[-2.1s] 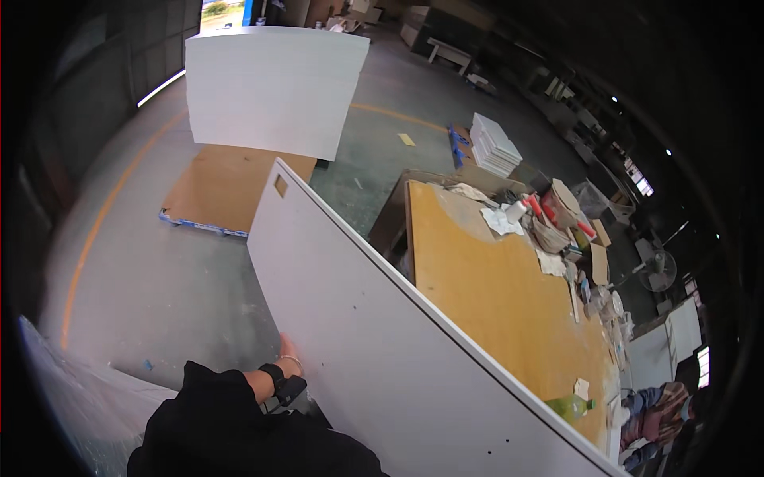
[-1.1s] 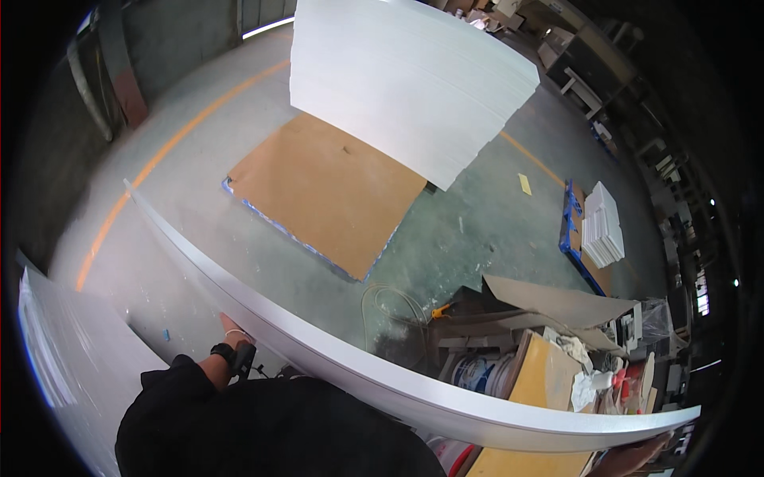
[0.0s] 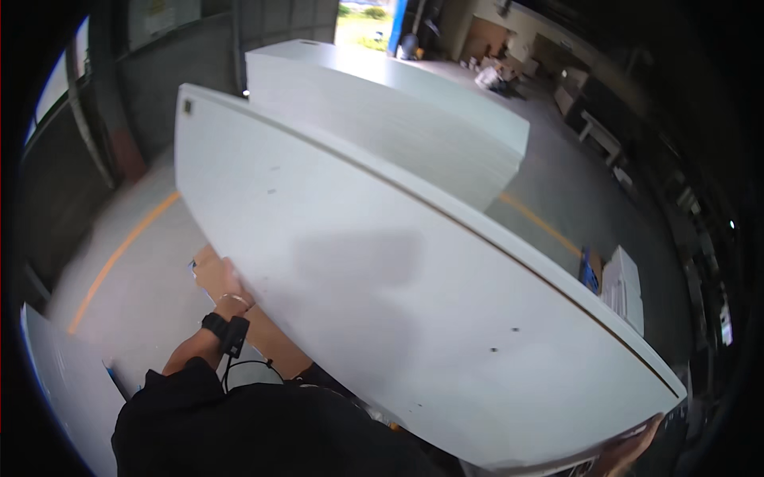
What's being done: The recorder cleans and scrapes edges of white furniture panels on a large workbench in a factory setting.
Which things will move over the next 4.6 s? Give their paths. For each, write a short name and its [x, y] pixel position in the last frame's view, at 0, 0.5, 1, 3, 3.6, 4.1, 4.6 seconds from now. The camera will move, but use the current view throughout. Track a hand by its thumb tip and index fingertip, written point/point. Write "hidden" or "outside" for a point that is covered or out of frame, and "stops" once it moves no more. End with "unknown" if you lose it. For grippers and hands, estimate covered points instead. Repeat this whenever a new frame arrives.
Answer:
white drilled panel with cutout: [388, 274] [430, 107] [386, 116] [364, 98] [436, 148] [433, 131] [432, 123]
left hand: [223, 252]/[249, 249] [307, 126]/[317, 129] [309, 125]/[310, 136] [292, 105]/[278, 110] [284, 96]/[280, 103] [463, 175]/[433, 164] [485, 194]/[446, 182]
right hand: [659, 420]/[653, 405] [642, 288]/[640, 282] [586, 260]/[586, 250] [527, 172]/[525, 182] [528, 158]/[525, 159] [507, 144]/[500, 136] [507, 141]/[496, 136]

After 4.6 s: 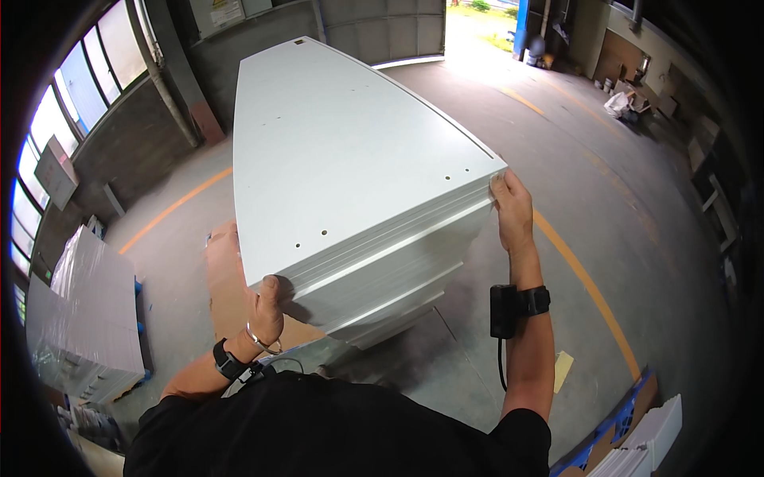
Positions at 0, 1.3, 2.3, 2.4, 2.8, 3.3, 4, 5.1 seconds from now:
white drilled panel with cutout: [340, 131] [304, 130] [96, 181] [96, 181] hidden hidden hidden hidden
left hand: [271, 276]/[245, 236] [318, 279]/[256, 232] [230, 331]/[234, 320] [221, 330]/[225, 321] [168, 355]/[168, 352] [130, 429]/[128, 428] [151, 454]/[141, 459] [100, 448]/[98, 449]
right hand: [495, 172]/[488, 160] [510, 189]/[504, 179] [336, 343]/[338, 340] [316, 333]/[315, 332] [289, 300]/[288, 301] [223, 317]/[222, 319] [161, 344]/[163, 350] [99, 402]/[101, 405]

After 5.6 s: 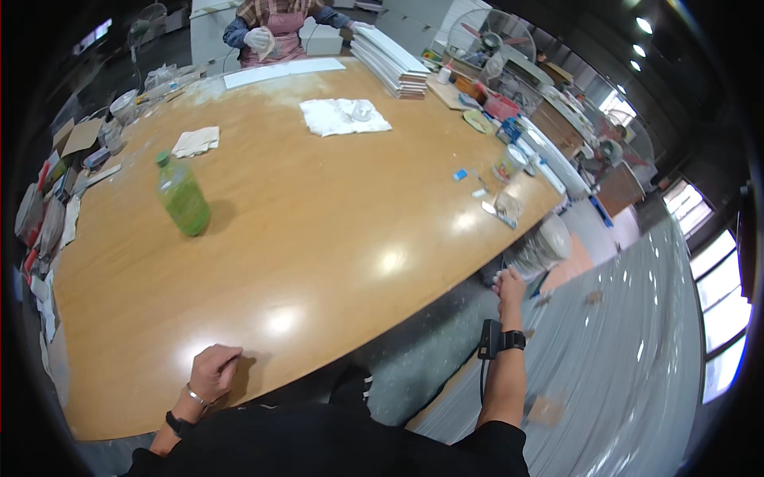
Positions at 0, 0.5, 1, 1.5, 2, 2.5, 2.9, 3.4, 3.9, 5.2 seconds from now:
folded beige rag: [509, 206] [504, 208] [417, 180] [319, 233] [304, 230] [298, 205] [305, 226] [323, 219] [279, 274] hidden
green plastic bottle: [183, 197] [183, 197] [183, 197] [183, 197] [181, 191] [202, 219] [223, 222] [245, 201] [249, 206] hidden
left hand: [233, 360]/[238, 353] [305, 322]/[313, 313] [341, 294]/[331, 268] [212, 252]/[178, 242] [207, 201]/[164, 199] [220, 237]/[206, 201] [223, 238]/[237, 210] [259, 224]/[224, 194] [230, 278]/[211, 271] unknown
right hand: [504, 270]/[505, 265] [508, 216]/[518, 221] [424, 188]/[414, 175] [326, 227]/[312, 217] [315, 225]/[309, 218] [310, 194]/[297, 191] [315, 215]/[298, 215] [336, 210]/[315, 211] [280, 277]/[268, 276] unknown

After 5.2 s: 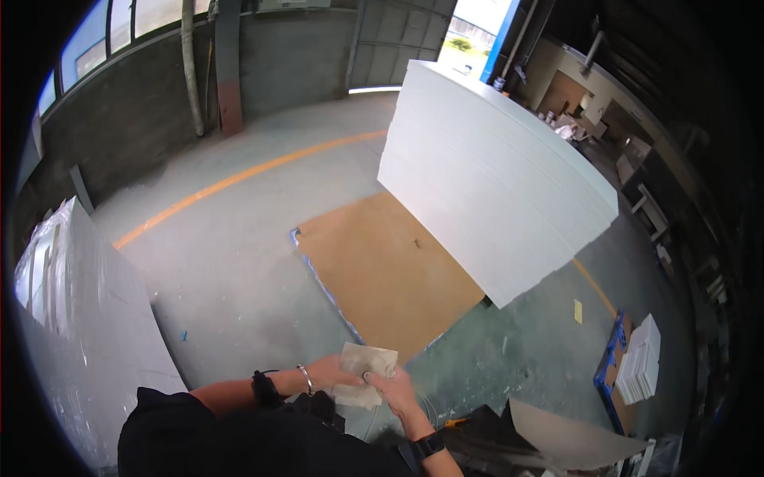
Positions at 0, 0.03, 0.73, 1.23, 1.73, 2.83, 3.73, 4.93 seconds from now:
folded beige rag: [365, 372] [369, 366] [414, 255] [433, 195] [436, 147] [410, 82] [431, 90] [472, 172]
left hand: [364, 381]/[370, 369] [366, 375]/[371, 363] [413, 255]/[416, 256] [432, 194]/[431, 200] [441, 147]/[440, 152] [421, 87]/[413, 83] [436, 95]/[429, 89] [470, 165]/[471, 174]
right hand: [369, 373]/[372, 360] [372, 367]/[375, 354] [449, 246]/[447, 241] [540, 123]/[537, 121] [505, 118]/[503, 114] [521, 126]/[518, 122] [518, 124]/[517, 122] [515, 121]/[513, 116]

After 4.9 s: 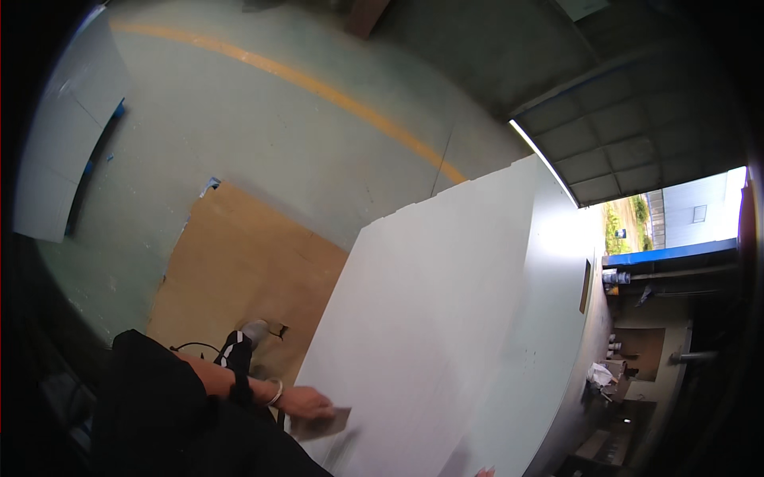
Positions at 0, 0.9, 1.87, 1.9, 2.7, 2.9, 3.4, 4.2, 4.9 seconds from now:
folded beige rag: [322, 422] [137, 378] [157, 330] [159, 331] [178, 337] [151, 328] [75, 335] [35, 310] hidden
left hand: [332, 416]/[329, 416] [108, 367]/[123, 365] [134, 323]/[145, 322] [136, 322]/[147, 321] [154, 329]/[165, 328] [130, 326]/[141, 330] [57, 328]/[66, 320] [35, 322]/[38, 316] unknown
right hand: outside/[486, 474] [247, 426]/[246, 401] [507, 276]/[545, 253] [507, 276]/[544, 252] [504, 277]/[539, 250] [421, 249]/[458, 203] [76, 317]/[79, 300] [31, 288]/[36, 284] [42, 242]/[47, 242]

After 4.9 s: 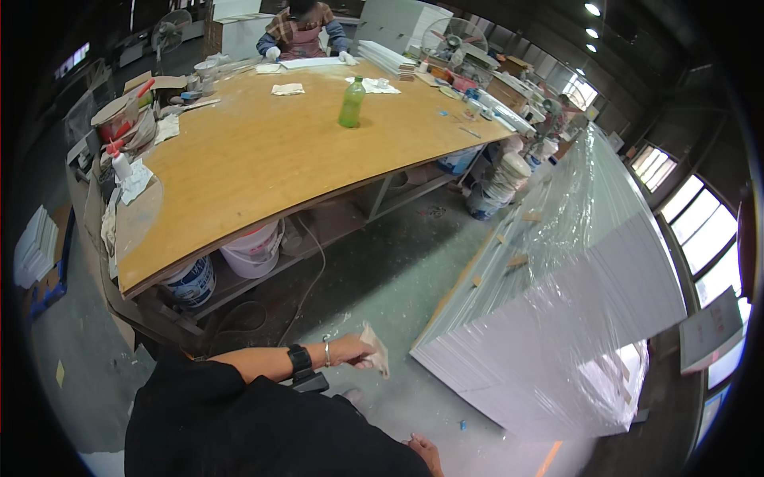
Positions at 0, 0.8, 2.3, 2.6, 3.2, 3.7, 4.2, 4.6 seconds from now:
folded beige rag: [375, 349] [442, 143] [442, 143] [442, 143] hidden hidden hidden hidden
white drilled panel with cutout: [633, 179] [633, 179] [643, 212] [626, 205] [627, 233] [575, 251] [531, 259] [547, 290]
left hand: [376, 353]/[378, 353] [471, 167]/[471, 174] [609, 383]/[613, 368] [644, 373]/[638, 348] [686, 336]/[682, 340] [638, 436]/[632, 426] outside [564, 468]/[567, 447]
right hand: [411, 446]/[409, 441] [490, 395]/[484, 397] [670, 327]/[677, 291] [680, 357]/[689, 335] [678, 346]/[685, 343] [682, 322]/[674, 308] [685, 298]/[679, 283] [676, 342]/[671, 320]

